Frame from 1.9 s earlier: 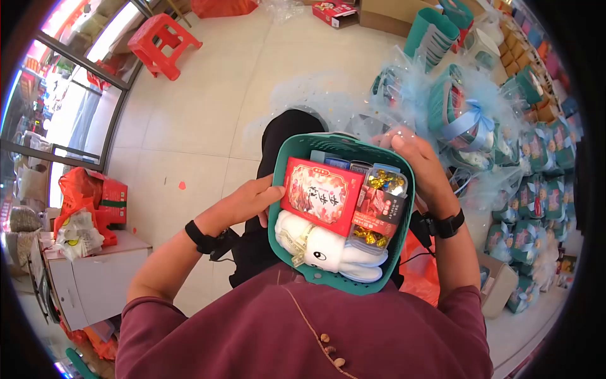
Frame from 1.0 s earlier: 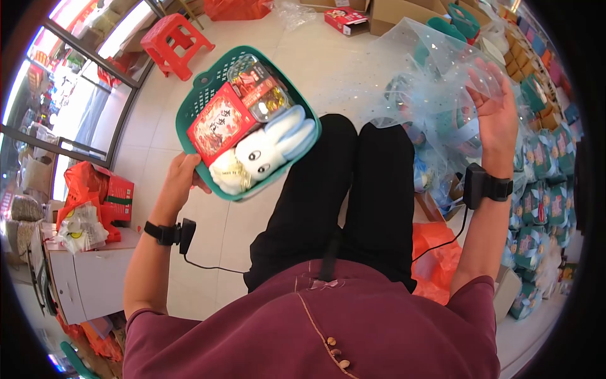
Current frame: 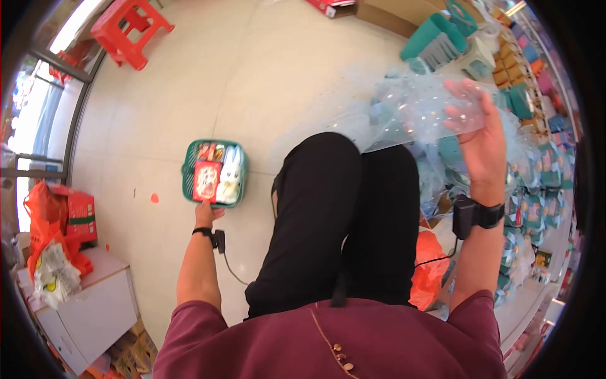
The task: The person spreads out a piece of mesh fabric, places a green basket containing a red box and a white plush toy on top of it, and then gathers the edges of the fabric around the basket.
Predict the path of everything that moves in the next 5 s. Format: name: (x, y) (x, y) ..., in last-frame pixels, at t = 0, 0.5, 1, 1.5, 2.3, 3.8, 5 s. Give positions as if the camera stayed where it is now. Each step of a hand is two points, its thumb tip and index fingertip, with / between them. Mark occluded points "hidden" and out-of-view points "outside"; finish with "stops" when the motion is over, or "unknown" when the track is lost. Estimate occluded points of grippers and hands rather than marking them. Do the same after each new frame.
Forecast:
green gift basket with red box and plush rabbit: (215, 173) (231, 187) stops
light blue sparkly mesh fabric: (398, 114) (414, 131) (406, 138) (398, 211) (381, 223) (303, 221) (330, 194)
left hand: (206, 196)/(214, 199) (231, 148)/(221, 126) (329, 100)/(326, 96) (353, 266)/(346, 254) (325, 279)/(327, 272) (91, 281)/(104, 247) (283, 50)/(263, 65)
right hand: (488, 96)/(461, 81) (493, 105)/(465, 96) (491, 140)/(476, 136) (475, 171)/(464, 172) (455, 228)/(447, 227) (359, 179)/(356, 172) (336, 169)/(341, 117)

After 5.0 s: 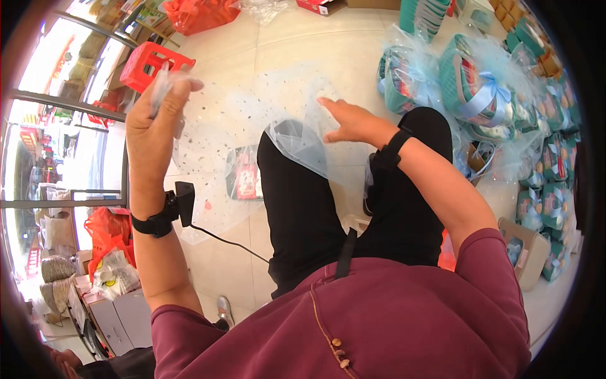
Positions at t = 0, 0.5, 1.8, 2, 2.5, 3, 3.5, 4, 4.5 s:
light blue sparkly mesh fabric: (251, 137) (239, 132) (327, 148) (326, 151) (326, 120) (276, 38) (358, 165) (348, 199) (356, 196)
left hand: (182, 83)/(192, 87) (163, 70)/(175, 74) (305, 213)/(317, 200) (307, 228)/(320, 214) (266, 172)/(262, 163) (143, 49)/(137, 36) (276, 241)/(279, 220) (292, 281)/(283, 273) (277, 285)/(264, 271)
right hand: (327, 140)/(321, 97) (302, 155)/(299, 109) (436, 122)/(438, 113) (382, 82)/(379, 49) (371, 45)/(371, 48) unknown

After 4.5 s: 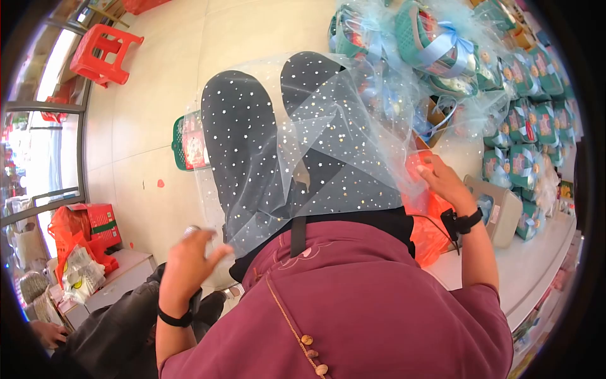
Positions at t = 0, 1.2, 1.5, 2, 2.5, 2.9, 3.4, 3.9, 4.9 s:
light blue sparkly mesh fabric: (308, 147) (342, 100) (330, 135) (330, 154) (343, 149) (334, 139) (344, 145) (328, 154) (268, 15)
left hand: (229, 250)/(213, 236) (278, 91)/(316, 108) (347, 155)/(370, 173) (274, 148)/(261, 108) (275, 199)/(268, 150) (291, 244)/(292, 215) (284, 231)/(271, 235) (222, 81)/(215, 73) (93, 129)/(97, 136)
right hand: (420, 170)/(425, 160) (417, 152)/(399, 150) (367, 82)/(332, 86) (433, 105)/(406, 104) (468, 159)/(461, 136) (467, 120)/(457, 110) (464, 134)/(453, 126) (439, 131)/(439, 104) unknown

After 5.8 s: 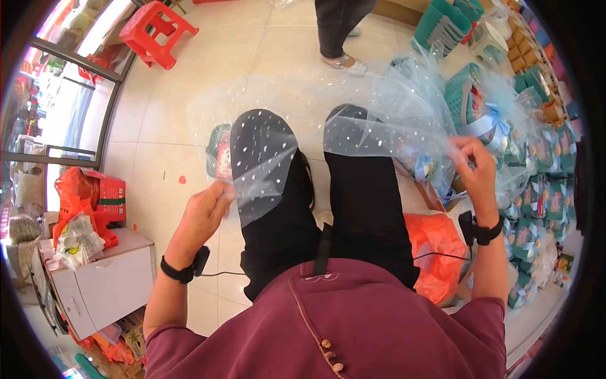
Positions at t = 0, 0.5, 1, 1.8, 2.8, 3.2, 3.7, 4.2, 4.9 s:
light blue sparkly mesh fabric: (317, 123) (321, 178) (337, 187) (344, 160) (326, 183) (323, 184) (323, 192) (325, 192) (323, 201)
left hand: (231, 193)/(229, 198) (250, 270)/(247, 264) (342, 176)/(375, 147) (284, 27)/(275, 25) (239, 182)/(233, 169) (235, 180)/(232, 187) (226, 164)/(222, 170) (274, 270)/(264, 256) (241, 178)/(237, 154)
right hand: (455, 155)/(462, 158) (424, 274)/(429, 272) (414, 181)/(413, 154) (416, 204)/(421, 205) (413, 121)/(404, 129) (405, 116)/(406, 122) (409, 117)/(410, 121) (394, 205)/(394, 207) (403, 137)/(401, 121)

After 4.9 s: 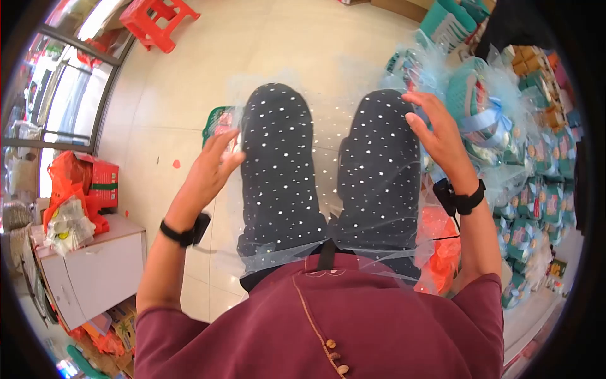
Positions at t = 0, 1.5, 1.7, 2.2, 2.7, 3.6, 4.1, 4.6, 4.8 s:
green gift basket with red box and plush rabbit: (224, 130) (224, 130) (224, 130) (224, 130) (222, 133) (171, 104) (215, 86) (345, 166) (347, 169)
light blue sparkly mesh fabric: (327, 180) (316, 150) (318, 151) (316, 159) (316, 158) (325, 169) (338, 183) (382, 248) (382, 248)
left hand: (240, 154)/(236, 130) (275, 105)/(276, 106) (280, 108)/(286, 116) (208, 156)/(215, 166) (226, 161)/(233, 159) (148, 145)/(158, 141) (148, 126)/(157, 128) (235, 156)/(242, 162) (258, 163)/(264, 169)
right hand: (410, 118)/(409, 103) (388, 99)/(389, 82) (388, 99)/(390, 83) (390, 99)/(391, 84) (389, 98)/(390, 83) (391, 107)/(401, 83) (412, 118)/(418, 94) (449, 136)/(412, 123) (435, 146)/(403, 138)

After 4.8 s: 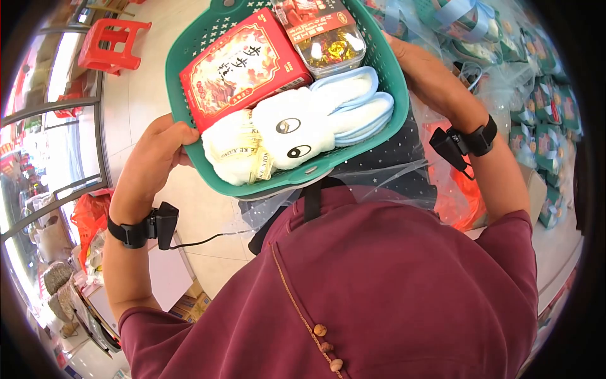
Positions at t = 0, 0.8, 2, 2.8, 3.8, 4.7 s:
green gift basket with red box and plush rabbit: (287, 95) (288, 96) (303, 113) stops
light blue sparkly mesh fabric: (369, 175) (369, 175) (279, 41) (257, 12) (266, 24) (272, 34)
left hand: (193, 126)/(207, 130) (213, 142)/(228, 133) (219, 43)/(219, 49) (178, 40)/(174, 46) (191, 69)/(197, 61) (234, 44)/(237, 46)
right hand: (383, 32)/(352, 42) (383, 33)/(353, 48) (327, 0)/(338, 4) outside outside (299, 9)/(304, 8)

